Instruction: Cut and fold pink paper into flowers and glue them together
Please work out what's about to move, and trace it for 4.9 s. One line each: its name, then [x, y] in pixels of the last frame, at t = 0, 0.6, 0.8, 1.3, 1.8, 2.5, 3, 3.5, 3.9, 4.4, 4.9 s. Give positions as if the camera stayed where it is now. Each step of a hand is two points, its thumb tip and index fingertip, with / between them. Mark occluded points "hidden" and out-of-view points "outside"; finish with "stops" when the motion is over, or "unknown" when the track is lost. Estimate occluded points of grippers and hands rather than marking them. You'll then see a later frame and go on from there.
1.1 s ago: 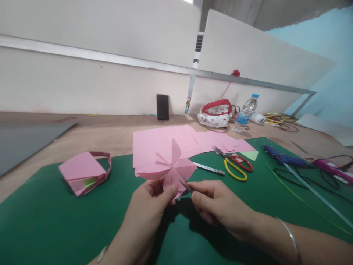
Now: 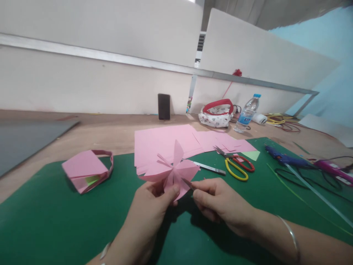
pink paper flower: [173, 169] [176, 170] [177, 170] [179, 173] [180, 174] [182, 177] [185, 180] [187, 182] [187, 183] [186, 183] [175, 170]
pink-handled scissors: [191, 185] [191, 185] [191, 185] [192, 185] [192, 186] [192, 187] [193, 188] [194, 188] [194, 189] [195, 191] [202, 196]
left hand: [184, 184]/[181, 183] [188, 188]/[184, 194] [188, 188]/[186, 191] [188, 189]/[184, 198] [190, 190]/[186, 198] [192, 192]/[190, 200] [193, 201]/[193, 194] [198, 203]/[194, 189] [198, 201]/[194, 188] [196, 202]/[193, 188] [184, 181]/[179, 173]
right hand: [190, 194]/[201, 207] [190, 191]/[193, 205] [189, 191]/[191, 206] [188, 190]/[189, 204] [189, 189]/[189, 203] [190, 189]/[188, 201] [189, 191]/[196, 206] [191, 190]/[197, 205] [191, 192]/[196, 205] [188, 197]/[189, 203] [209, 213]/[199, 208]

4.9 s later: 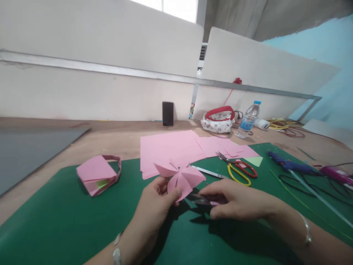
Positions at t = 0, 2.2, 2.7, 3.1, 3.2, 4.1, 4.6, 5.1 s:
pink paper flower: [179, 174] [182, 184] [180, 184] [181, 185] [181, 185] [168, 174] [172, 177] [173, 179]
pink-handled scissors: [205, 200] [223, 175] [217, 179] [216, 182] [216, 183] [201, 195] [199, 194] [197, 195]
left hand: [188, 186]/[183, 177] [194, 185]/[195, 187] [192, 186]/[191, 187] [193, 187]/[192, 190] [194, 189]/[193, 190] [181, 180]/[179, 186] [185, 185]/[183, 191] [187, 185]/[187, 190]
right hand: [212, 218]/[203, 212] [208, 179]/[211, 181] [207, 185]/[207, 189] [205, 189]/[205, 191] [205, 189]/[205, 191] [205, 203]/[202, 210] [197, 194]/[205, 212] [195, 200]/[205, 211]

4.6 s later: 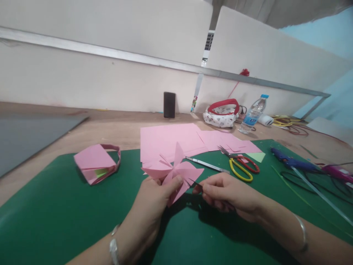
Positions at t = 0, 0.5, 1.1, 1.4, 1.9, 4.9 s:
right hand: [199, 187]/[206, 205] [197, 193]/[206, 204] [198, 195]/[207, 206] stops

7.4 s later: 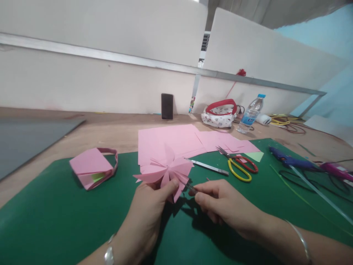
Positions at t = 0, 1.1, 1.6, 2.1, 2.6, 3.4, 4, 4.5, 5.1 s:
pink paper flower: [168, 169] [171, 173] [172, 173] [173, 174] [175, 175] stops
left hand: [183, 180]/[180, 184] [186, 184]/[185, 185] [187, 182]/[185, 182] [186, 185]/[186, 185] [188, 187]/[187, 185] [184, 177]/[186, 183] [186, 178]/[189, 180] [187, 178]/[190, 182] [185, 178]/[188, 174]
right hand: [192, 199]/[202, 212] [192, 197]/[199, 210] [192, 198]/[198, 210] [193, 198]/[200, 209] [193, 197]/[201, 209] [192, 196]/[205, 209] [191, 197]/[204, 211] [190, 196]/[203, 211] [200, 202]/[205, 208]

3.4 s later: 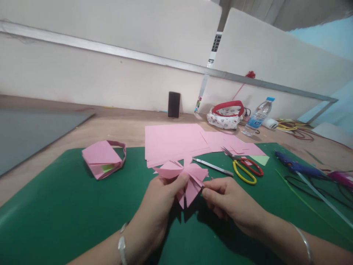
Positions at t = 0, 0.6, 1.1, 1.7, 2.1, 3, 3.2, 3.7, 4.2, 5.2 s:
pink paper flower: [185, 172] [184, 172] [185, 172] [183, 172] [177, 165] [173, 159] [176, 161] [190, 173] [189, 175] [196, 180]
pink-handled scissors: [202, 188] [201, 188] [201, 188] [204, 187] [223, 173] [230, 155] [227, 158] [233, 179] [231, 172] [246, 156]
slim silver craft knife: [213, 166] [213, 166] [213, 166] [213, 166] [213, 166] [219, 158] [227, 153] stops
left hand: [192, 173]/[193, 180] [194, 174]/[195, 177] [195, 175]/[196, 179] [193, 174]/[195, 171] [189, 169]/[189, 168] [182, 165]/[182, 161] [181, 171]/[181, 169] [203, 177]/[207, 171] [205, 183]/[202, 167] [204, 193]/[201, 191]
right hand: [198, 192]/[210, 207] [197, 194]/[210, 208] [197, 193]/[209, 208] [206, 199]/[210, 206] [212, 178]/[211, 181] [228, 165]/[224, 167] [221, 164]/[218, 163] [203, 189]/[203, 177] [211, 172]/[208, 165] [214, 183]/[205, 165]

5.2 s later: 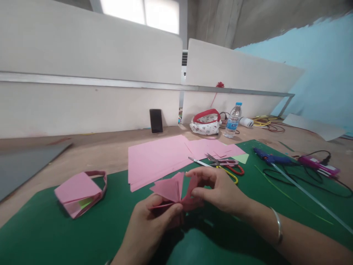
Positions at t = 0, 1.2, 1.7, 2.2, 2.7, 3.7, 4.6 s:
pink paper flower: [176, 195] [177, 197] [174, 195] [173, 193] [174, 192] [174, 200] [165, 217]
pink paper flower: hidden hidden [193, 196] [191, 190] [193, 181] [191, 178] [188, 181]
right hand: [194, 194]/[184, 178] [191, 190]/[186, 189] [187, 195]/[187, 194] [193, 184]/[191, 184] [198, 177]/[191, 172] [200, 174]/[195, 172] [198, 175]/[192, 171]

